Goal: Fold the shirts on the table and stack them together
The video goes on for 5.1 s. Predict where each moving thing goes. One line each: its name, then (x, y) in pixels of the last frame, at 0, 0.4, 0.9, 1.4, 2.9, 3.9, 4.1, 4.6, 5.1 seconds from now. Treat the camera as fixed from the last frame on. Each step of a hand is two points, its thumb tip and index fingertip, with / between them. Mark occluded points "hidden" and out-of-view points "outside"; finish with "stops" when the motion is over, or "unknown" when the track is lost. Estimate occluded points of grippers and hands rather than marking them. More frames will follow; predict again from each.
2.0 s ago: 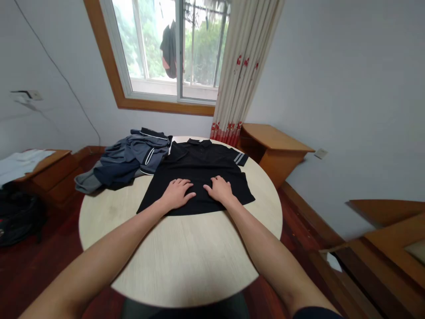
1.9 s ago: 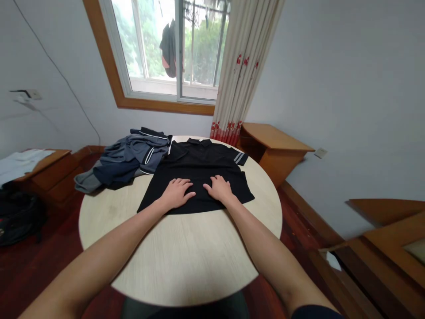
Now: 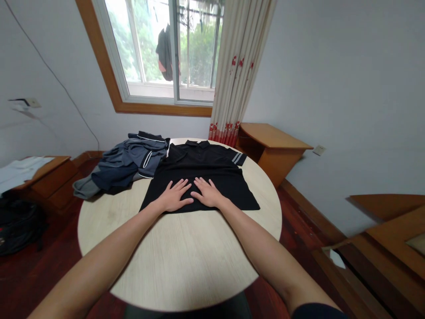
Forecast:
black polo shirt with striped sleeve: (199, 175) (198, 177) (198, 177) (198, 177) (197, 177) (197, 177) (198, 179) (202, 196) (205, 206)
right hand: (191, 192)/(192, 180) (214, 179)/(216, 172) (202, 185)/(203, 176) (206, 184)/(208, 176) (212, 181)/(213, 177) (211, 181)/(212, 177) (211, 185)/(213, 178) (221, 204)/(222, 194) (199, 195)/(198, 184)

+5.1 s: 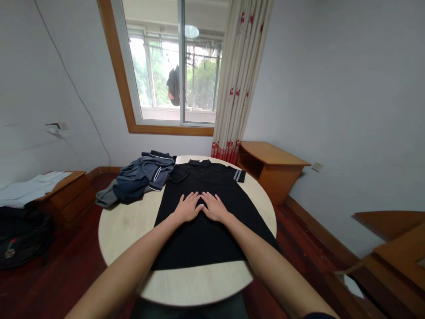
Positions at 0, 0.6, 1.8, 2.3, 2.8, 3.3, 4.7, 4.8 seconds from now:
left hand: (202, 207)/(200, 198) (180, 205)/(174, 196) (194, 192)/(191, 186) (201, 182)/(194, 178) (196, 176)/(189, 172) (196, 175)/(190, 171) (182, 171)/(182, 175) (181, 172)/(180, 176)
right hand: (201, 207)/(201, 197) (231, 202)/(234, 194) (216, 186)/(218, 181) (221, 176)/(226, 173) (227, 174)/(235, 173) (212, 180)/(216, 176) stops

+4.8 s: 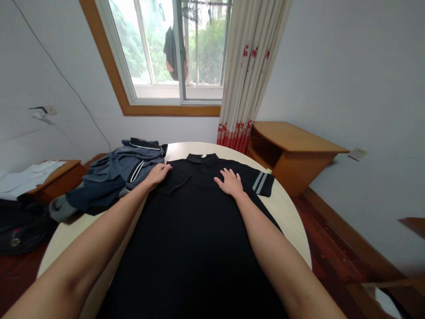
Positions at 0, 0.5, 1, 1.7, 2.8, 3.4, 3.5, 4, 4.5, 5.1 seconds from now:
black polo shirt with striped sleeve: (198, 232) (198, 228) (200, 227) (200, 229) (199, 226) (200, 227) (200, 227) (201, 228) (200, 227) (203, 224)
left hand: (171, 166)/(172, 169) (178, 169)/(173, 162) (181, 169)/(174, 163) (178, 176)/(173, 170) (174, 177)/(178, 181) (181, 178)/(184, 179) (181, 178)/(184, 179) (181, 178)/(184, 179) (182, 179)/(184, 179) (179, 172)/(176, 166)

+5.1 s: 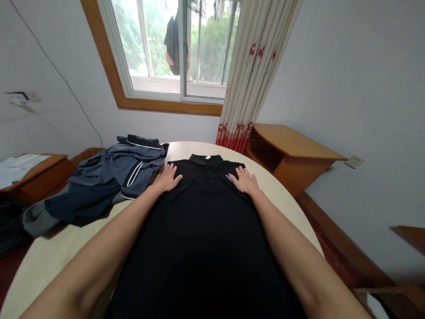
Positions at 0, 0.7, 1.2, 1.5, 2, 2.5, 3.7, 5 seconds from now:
black polo shirt with striped sleeve: (206, 234) (206, 229) (209, 249) (208, 251) (207, 249) (211, 259) (219, 243) (222, 231)
left hand: (181, 175)/(177, 168) (204, 180)/(201, 172) (198, 211)/(198, 195) (184, 229)/(184, 210) (146, 259)/(143, 236) (146, 273)/(143, 233) (181, 177)/(170, 174) (197, 167)/(191, 160)
right hand: (230, 175)/(236, 168) (216, 174)/(219, 167) (216, 197)/(218, 186) (227, 208)/(229, 196) (242, 225)/(247, 212) (212, 222)/(211, 213) (193, 254)/(182, 246) (203, 248)/(194, 237)

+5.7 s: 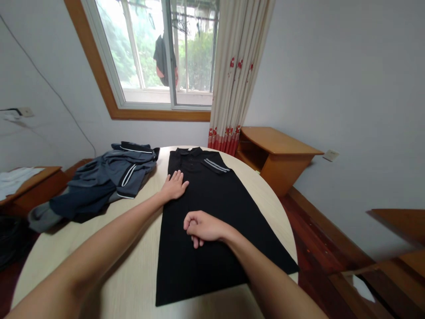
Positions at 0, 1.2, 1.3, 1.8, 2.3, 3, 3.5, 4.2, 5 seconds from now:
black polo shirt with striped sleeve: (209, 220) (210, 223) (211, 220) (211, 213) (212, 212) (209, 222) (212, 222) (201, 226) (195, 223)
left hand: (188, 182)/(183, 174) (183, 204)/(187, 196) (179, 186)/(178, 178) (182, 163)/(178, 158) (174, 153)/(173, 153) (179, 201)/(181, 188) (178, 224)/(182, 205) (164, 227)/(172, 206) (205, 266)/(209, 260)
right hand: (188, 233)/(184, 230) (196, 205)/(195, 204) (190, 211)/(187, 208) (170, 249)/(166, 223) (172, 252)/(167, 223) (196, 203)/(195, 198) (252, 215)/(258, 215) (256, 240)/(251, 233) (217, 168)/(218, 166)

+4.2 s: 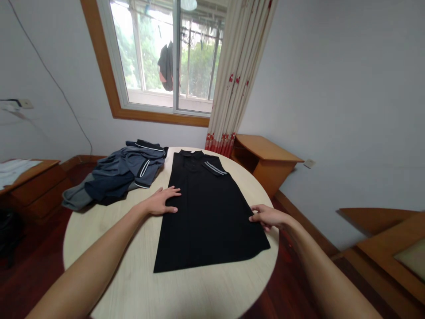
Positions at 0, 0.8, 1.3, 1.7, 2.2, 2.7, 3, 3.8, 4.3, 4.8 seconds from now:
black polo shirt with striped sleeve: (207, 211) (198, 212) (200, 209) (198, 208) (197, 208) (197, 209) (197, 209) (194, 207) stops
left hand: (177, 210)/(181, 195) (212, 237)/(215, 234) (215, 240)/(216, 238) (213, 241)/(212, 239) (208, 243)/(200, 241) (207, 244)/(206, 241) (201, 222)/(200, 224) (177, 195)/(178, 198) (163, 200)/(172, 196) (170, 212)/(180, 199)
right hand: (250, 220)/(246, 216) (218, 167)/(218, 166) (215, 156)/(214, 159) (200, 158)/(201, 157) (197, 160)/(199, 157) unknown

